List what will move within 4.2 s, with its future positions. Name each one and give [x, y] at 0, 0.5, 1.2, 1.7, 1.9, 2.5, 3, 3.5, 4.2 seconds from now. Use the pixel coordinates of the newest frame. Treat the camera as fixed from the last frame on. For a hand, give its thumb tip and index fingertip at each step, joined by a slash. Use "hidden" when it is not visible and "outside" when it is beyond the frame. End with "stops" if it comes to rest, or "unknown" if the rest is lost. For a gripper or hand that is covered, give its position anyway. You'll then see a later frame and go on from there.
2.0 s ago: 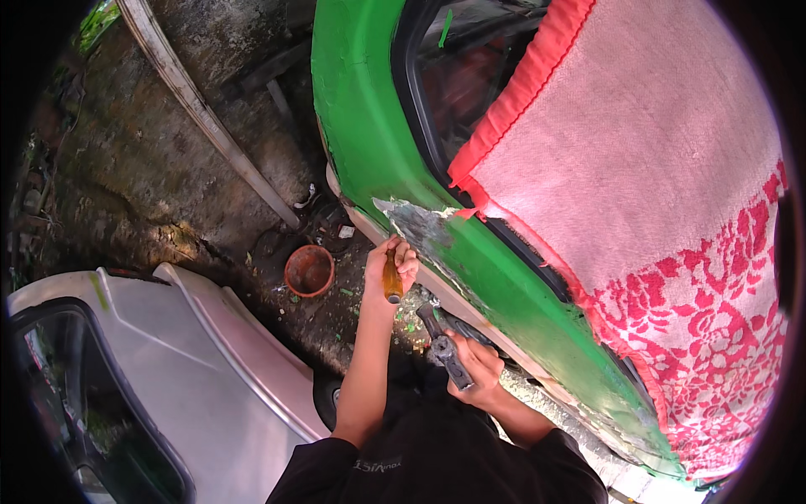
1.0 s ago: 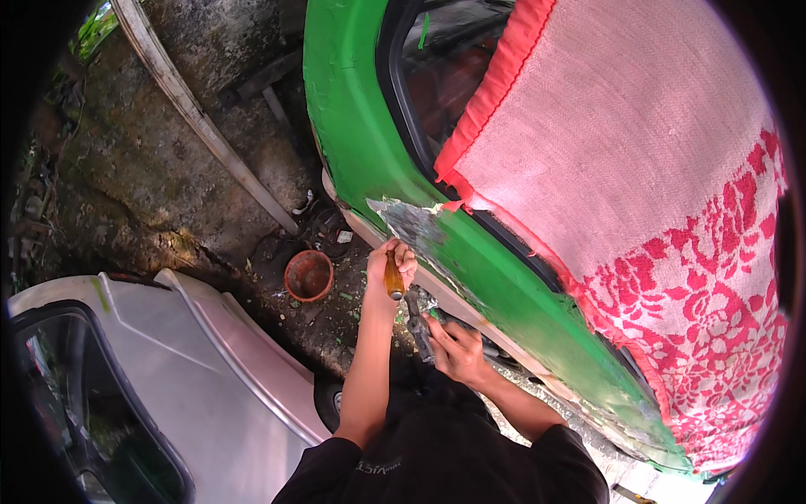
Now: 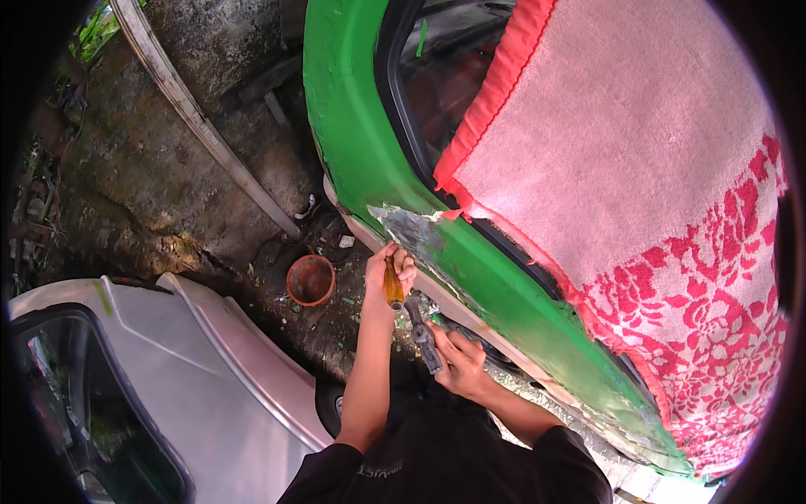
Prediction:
metal hammer: [422, 335] [433, 362] [436, 352] [453, 369] [444, 315] [468, 366] [451, 315] [439, 321] [439, 326]
left hand: [394, 239]/[392, 248] [393, 239]/[390, 251] [393, 236]/[391, 247] [393, 236]/[392, 249] [392, 235]/[392, 246] [393, 233]/[394, 244] [400, 250]/[407, 259] [387, 262]/[393, 273] [398, 264]/[408, 271]
right hand: [436, 344]/[431, 323] [441, 361]/[438, 343] [444, 355]/[442, 335] [444, 343]/[442, 325] [450, 333]/[451, 307] [459, 353]/[468, 340] [454, 332]/[459, 308] [437, 338]/[445, 317] [432, 341]/[442, 324]

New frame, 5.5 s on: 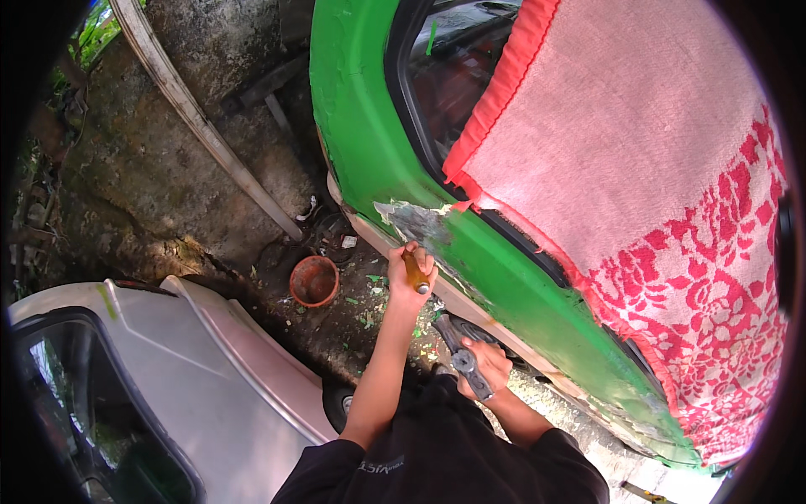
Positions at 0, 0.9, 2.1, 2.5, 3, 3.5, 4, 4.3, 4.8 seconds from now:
amber-handled screwdriver: [414, 271] [420, 257] [428, 255] [426, 257] [365, 278] [371, 274] [370, 279] [391, 279] [389, 274]
metal hammer: [465, 360] [445, 304] [477, 291] [476, 289] [485, 308] [485, 306] [480, 307] stops
left hand: [403, 245]/[412, 248] [411, 237]/[418, 240] [413, 237]/[422, 241] [414, 236]/[423, 240] [368, 249]/[369, 259] [375, 249]/[376, 258] [373, 253]/[375, 263] [396, 253]/[396, 263] [389, 247]/[390, 259]
right hand: [459, 347]/[464, 334] [460, 325]/[459, 298] [473, 301]/[472, 305] [470, 302]/[468, 303] [478, 320]/[473, 324] [477, 316]/[473, 321] [474, 314]/[469, 322] stops

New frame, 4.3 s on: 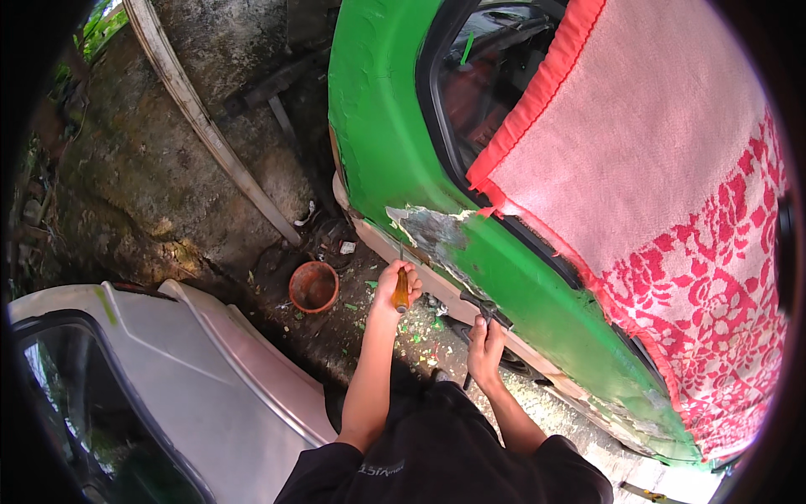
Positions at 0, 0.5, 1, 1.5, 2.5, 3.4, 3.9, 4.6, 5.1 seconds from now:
amber-handled screwdriver: [402, 285] [400, 280] [402, 284] [398, 287] [426, 280] stops
metal hammer: [487, 309] [489, 307] [483, 310] [484, 318] [473, 339] [479, 326] [490, 355] [483, 333] [481, 357]
left hand: [406, 259]/[407, 269] [400, 254]/[402, 265] [407, 257]/[405, 268] [403, 261]/[402, 272] [421, 249]/[422, 259] stops
right hand: [480, 319]/[476, 327] [482, 317]/[476, 325] [474, 320]/[468, 329] [476, 326]/[467, 336] [466, 347]/[464, 349] [473, 333]/[474, 339] [478, 347]/[479, 348] [473, 338]/[473, 340] [470, 353]/[474, 353]

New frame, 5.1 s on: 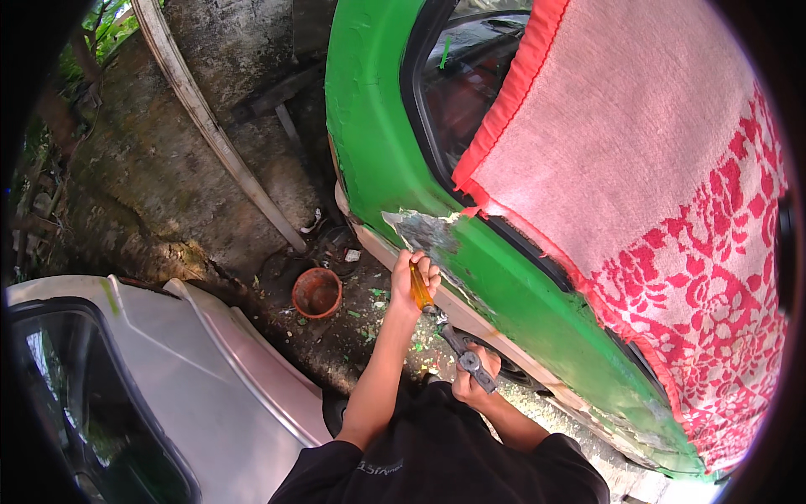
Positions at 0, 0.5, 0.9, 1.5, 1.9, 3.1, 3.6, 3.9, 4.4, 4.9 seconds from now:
metal hammer: [470, 362] [446, 325] [468, 339] [472, 366] [483, 377] [480, 353] [486, 379] [475, 366] [502, 391] [476, 346]
right hand: [459, 357]/[463, 357] [453, 335]/[457, 336] [459, 341]/[460, 346] [460, 362]/[464, 363] [468, 365]/[471, 367] [466, 355]/[469, 360] [468, 366]/[474, 368] [467, 362]/[471, 365] [472, 368]/[479, 373] [465, 348]/[467, 355]

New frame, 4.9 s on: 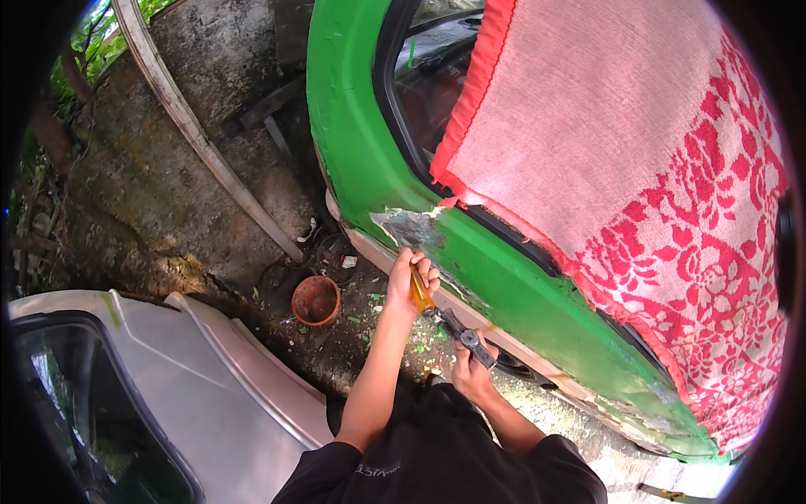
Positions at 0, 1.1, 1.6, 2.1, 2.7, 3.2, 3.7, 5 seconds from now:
amber-handled screwdriver: [419, 289] [418, 281] [404, 275] [421, 287] [406, 276] [398, 290] [408, 289] [409, 295]
metal hammer: [469, 339] [455, 333] [463, 342] [462, 348] [449, 321] [462, 314] [475, 306] [436, 356]
left hand: [415, 249]/[416, 261] [414, 242]/[415, 252] [404, 240]/[402, 253] [415, 245]/[416, 258] [402, 240]/[401, 252] [391, 262]/[400, 268] [399, 267]/[415, 264] [407, 253]/[413, 268]
right hand: [457, 341]/[460, 349] [453, 344]/[457, 346] [451, 343]/[457, 349] [450, 352]/[457, 357] [447, 330]/[455, 332] [460, 333]/[458, 322] [474, 323]/[464, 333] [440, 359]/[443, 355]

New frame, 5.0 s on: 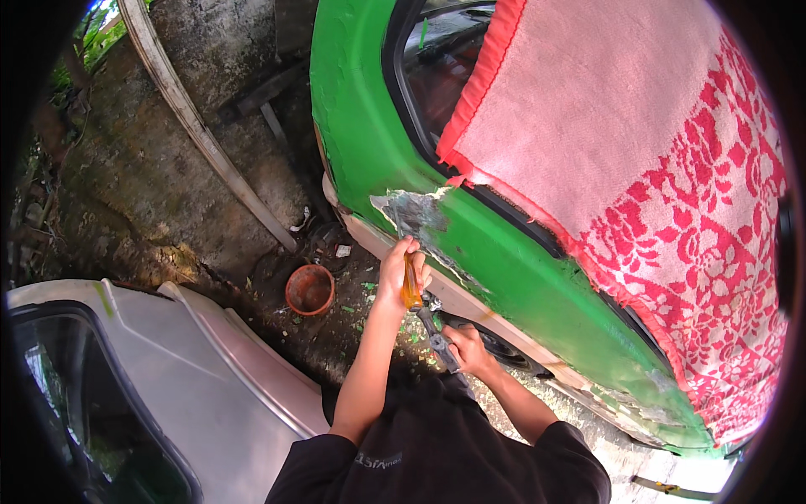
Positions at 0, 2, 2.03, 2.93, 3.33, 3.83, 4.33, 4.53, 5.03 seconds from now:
amber-handled screwdriver: [411, 280] [422, 280] [422, 280] [421, 274] [423, 271] [403, 258] [410, 277] [405, 275] [406, 271]
metal hammer: [438, 341] [479, 363] [474, 358] [468, 343] [478, 363] [456, 325] [453, 330] [449, 334] [459, 362]
left hand: [409, 237]/[414, 252] [415, 238]/[419, 250] [414, 237]/[419, 248] [413, 232]/[417, 244] [413, 230]/[418, 241] [398, 226]/[402, 235] [406, 237]/[410, 248] [403, 236]/[405, 244] [404, 234]/[406, 241]
right hand: [443, 345]/[445, 341] [465, 349]/[461, 342] [464, 346]/[460, 341] [470, 342]/[466, 338] [462, 344]/[458, 339] [454, 330]/[452, 327] [447, 337]/[450, 339] [445, 338]/[447, 340] [448, 354]/[446, 347]

